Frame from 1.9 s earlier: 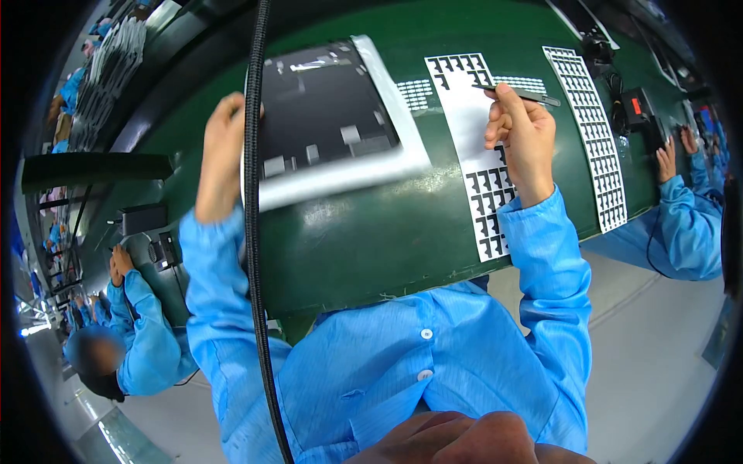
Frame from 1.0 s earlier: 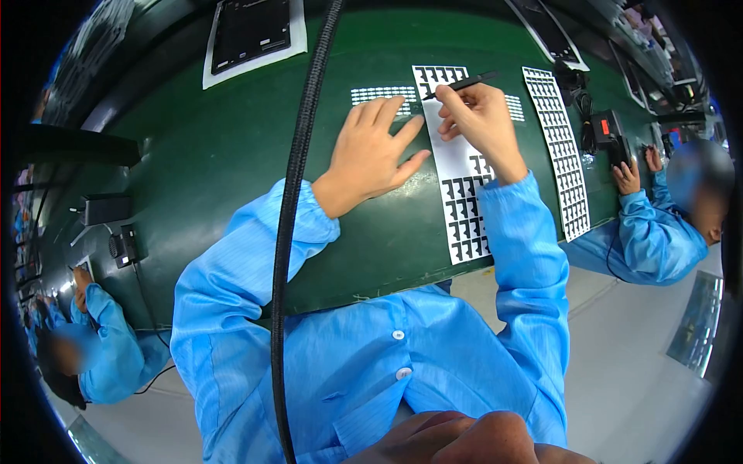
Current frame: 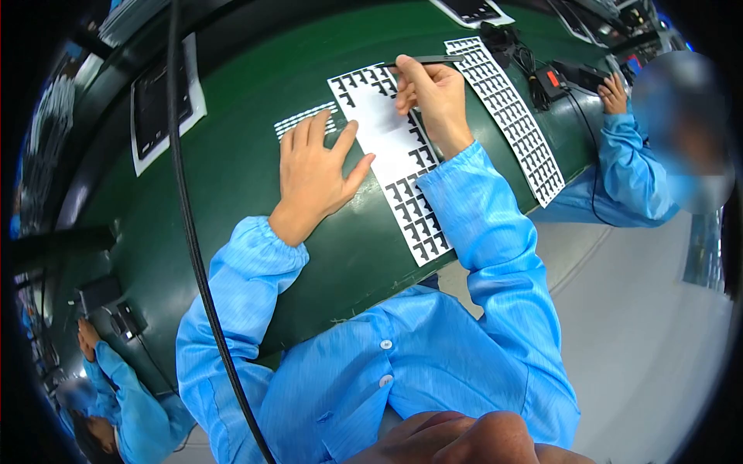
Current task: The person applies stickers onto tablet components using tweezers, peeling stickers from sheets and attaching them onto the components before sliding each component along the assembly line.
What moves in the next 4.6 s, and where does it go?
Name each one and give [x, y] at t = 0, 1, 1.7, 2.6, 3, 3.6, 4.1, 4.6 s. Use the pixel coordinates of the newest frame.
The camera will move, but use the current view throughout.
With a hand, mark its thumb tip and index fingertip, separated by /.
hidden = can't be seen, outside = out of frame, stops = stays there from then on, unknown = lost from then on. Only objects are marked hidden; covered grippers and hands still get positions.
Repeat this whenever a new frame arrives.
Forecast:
black tweezers: [423, 60] [494, 62] [509, 63] [416, 66] [434, 62] [379, 152] stops
black tablet housing on white foam sheet: [470, 8] [458, 8] [332, 174] [318, 256] [318, 256] [318, 256] [322, 248] [323, 249]
left hand: [367, 157]/[356, 124] [453, 21]/[433, 25] [297, 259]/[280, 276] [316, 160]/[299, 125] [296, 183]/[295, 171] [307, 193]/[303, 178] [342, 226]/[334, 197] [342, 225]/[336, 186]
right hand: [399, 62]/[392, 78] [484, 46]/[468, 60] [501, 52]/[483, 52] [388, 62]/[389, 79] [405, 61]/[401, 81] [359, 160]/[365, 172] stops

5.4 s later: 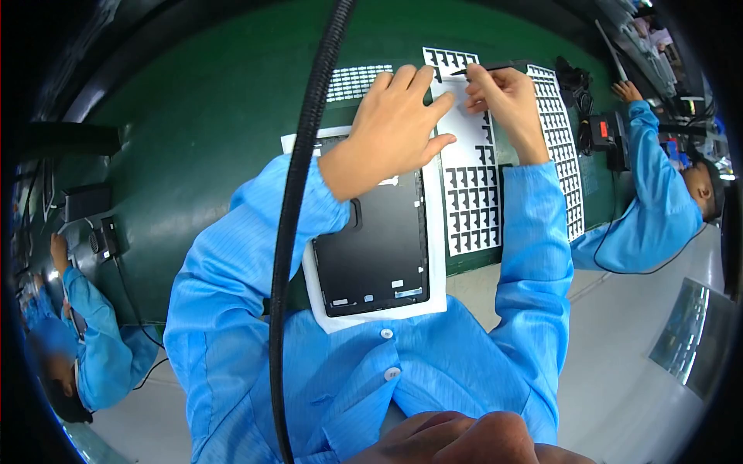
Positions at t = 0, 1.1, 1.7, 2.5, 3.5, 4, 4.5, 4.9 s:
black tweezers: [491, 67] [460, 122] [438, 125] [436, 126] [439, 126] [465, 113] [478, 115] [490, 117]
small black sticker: [438, 74] [404, 130] [398, 135] [390, 142] [396, 141] hidden hidden hidden
left hand: [443, 137]/[445, 101] [378, 199]/[379, 163] [378, 205]/[373, 169] unknown
right hand: [472, 67]/[473, 80] [438, 125]/[435, 139] [413, 132]/[416, 148] [411, 133]/[416, 150] [415, 130]/[417, 143] [444, 110]/[440, 127] [456, 111]/[451, 128] [468, 112]/[461, 123]

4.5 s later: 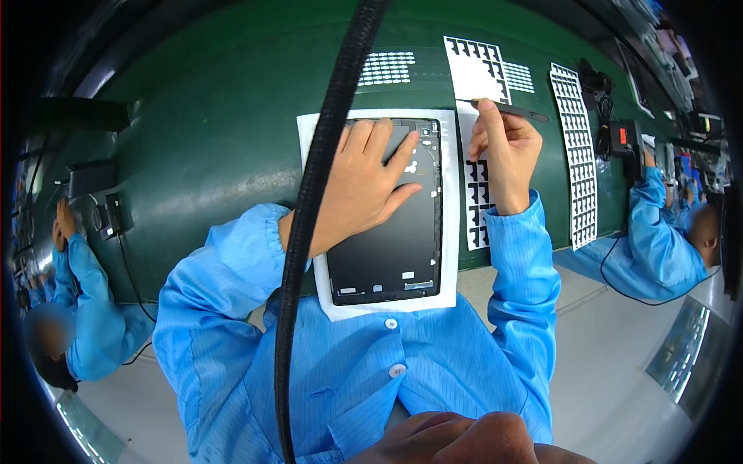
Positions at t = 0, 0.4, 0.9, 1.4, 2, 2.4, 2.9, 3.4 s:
black tweezers: [504, 108] [516, 111] [543, 111] [551, 113] [549, 114] [549, 113] [498, 119] [494, 124]
black tablet housing on white foam sheet: [381, 211] [392, 207] [374, 192] outside outside stops
left hand: [406, 190]/[413, 139] [330, 223]/[304, 206] [291, 196]/[272, 210] outside outside outside [457, 142]/[453, 127] [441, 133]/[447, 120]
right hand: [482, 102]/[475, 120] [494, 104]/[486, 115] [523, 100]/[511, 112] [533, 98]/[520, 112] [535, 98]/[519, 113] [534, 98]/[519, 106] [478, 122]/[474, 122] [472, 124]/[467, 127]

